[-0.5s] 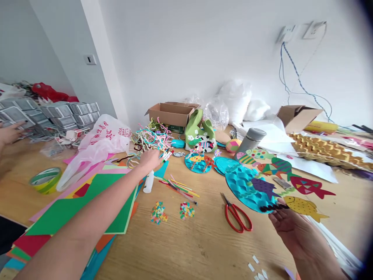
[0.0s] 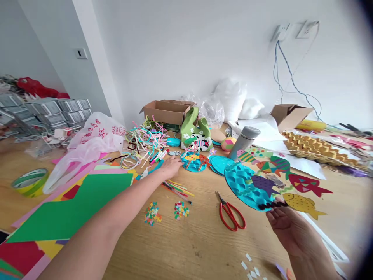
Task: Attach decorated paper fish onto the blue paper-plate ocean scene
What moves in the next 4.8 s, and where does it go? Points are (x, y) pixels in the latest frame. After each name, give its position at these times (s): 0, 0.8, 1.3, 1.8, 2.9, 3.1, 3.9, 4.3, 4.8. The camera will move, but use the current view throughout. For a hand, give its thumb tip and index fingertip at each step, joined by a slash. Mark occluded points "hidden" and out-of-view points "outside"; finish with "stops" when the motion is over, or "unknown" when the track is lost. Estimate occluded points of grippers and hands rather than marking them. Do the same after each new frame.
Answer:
large blue plate with paper fish: (252, 185) (248, 184) (245, 184) (219, 176) (207, 171) (208, 171) (208, 172) (207, 172) (208, 169)
small blue plate with paper fish: (194, 161) (195, 161) (192, 162) (185, 164) (179, 161) stops
stack of blue paper plates: (219, 163) (219, 163) (219, 163) (219, 163) (219, 163) (219, 163) (231, 167) (231, 166) (248, 180)
left hand: (176, 169)/(184, 165) (178, 170)/(185, 167) (175, 170)/(181, 168) (167, 175)/(174, 169) (163, 168)/(171, 164) (163, 168)/(171, 163) (189, 189)/(196, 186) (189, 191)/(198, 185) (195, 187)/(201, 182)
right hand: (273, 204)/(277, 203) (268, 203)/(274, 202) (264, 202)/(268, 199) (235, 187)/(239, 184) (221, 180)/(225, 178) (221, 180)/(226, 178) (231, 164)/(238, 168) (231, 164)/(236, 165) (256, 178)/(260, 179)

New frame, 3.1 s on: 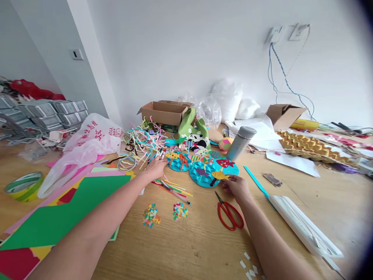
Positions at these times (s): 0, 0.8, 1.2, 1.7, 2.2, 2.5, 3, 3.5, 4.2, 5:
stack of blue paper plates: (231, 169) (228, 167) (229, 166) (245, 180) (239, 186) (238, 187) (241, 193) stops
left hand: (161, 169)/(169, 164) (188, 190)/(195, 186) (188, 191)/(197, 186) (194, 187)/(199, 183) (194, 186)/(200, 179) (192, 185)/(197, 182) (194, 185)/(198, 182) (192, 231)/(208, 214) (209, 260)/(199, 256) (193, 229)/(185, 235)
right hand: (219, 180)/(224, 177) (229, 163)/(236, 167) (229, 164)/(234, 165) (253, 178)/(258, 178) (250, 187)/(256, 192) (250, 187)/(255, 189) (257, 219)/(259, 221) outside (203, 256)/(205, 267) (219, 250)/(218, 249)

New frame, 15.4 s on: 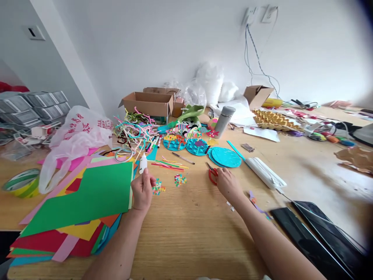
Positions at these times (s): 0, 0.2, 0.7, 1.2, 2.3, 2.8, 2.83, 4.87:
red-handled scissors: (213, 173) (204, 171) (209, 172) stops
purple paper strip: (254, 201) (254, 201) (254, 201) (254, 201) (252, 213) (250, 220) stops
black smartphone: (326, 232) (326, 232) (326, 232) (326, 232) (326, 232) (326, 232) (326, 232) outside
left hand: (146, 170)/(154, 183) (148, 170)/(155, 182) (149, 171)/(156, 183) (151, 171)/(157, 183) (152, 171)/(157, 183) (153, 171)/(158, 183) (153, 171)/(157, 183) (163, 171)/(167, 184)
right hand: (218, 175)/(215, 175) (213, 176)/(207, 175) (261, 202)/(253, 195) (236, 218)/(238, 205) (221, 221)/(224, 198) (264, 244)/(259, 245) (277, 250)/(272, 251) outside

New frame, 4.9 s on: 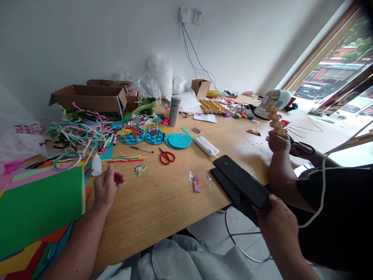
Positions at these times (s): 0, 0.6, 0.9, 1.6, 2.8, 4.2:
black smartphone: (242, 181) (143, 174) (155, 179) (186, 186) (203, 178) (200, 173)
left hand: (114, 164)/(122, 176) (126, 175)/(131, 171) (140, 175)/(144, 173) (146, 171)/(150, 167) (138, 170)/(142, 165) (138, 170)/(143, 166)
right hand: (263, 194)/(261, 196) (160, 184)/(160, 182) (173, 172)/(158, 176) (184, 177)/(176, 173) (216, 167)/(195, 165) (208, 163)/(191, 160)

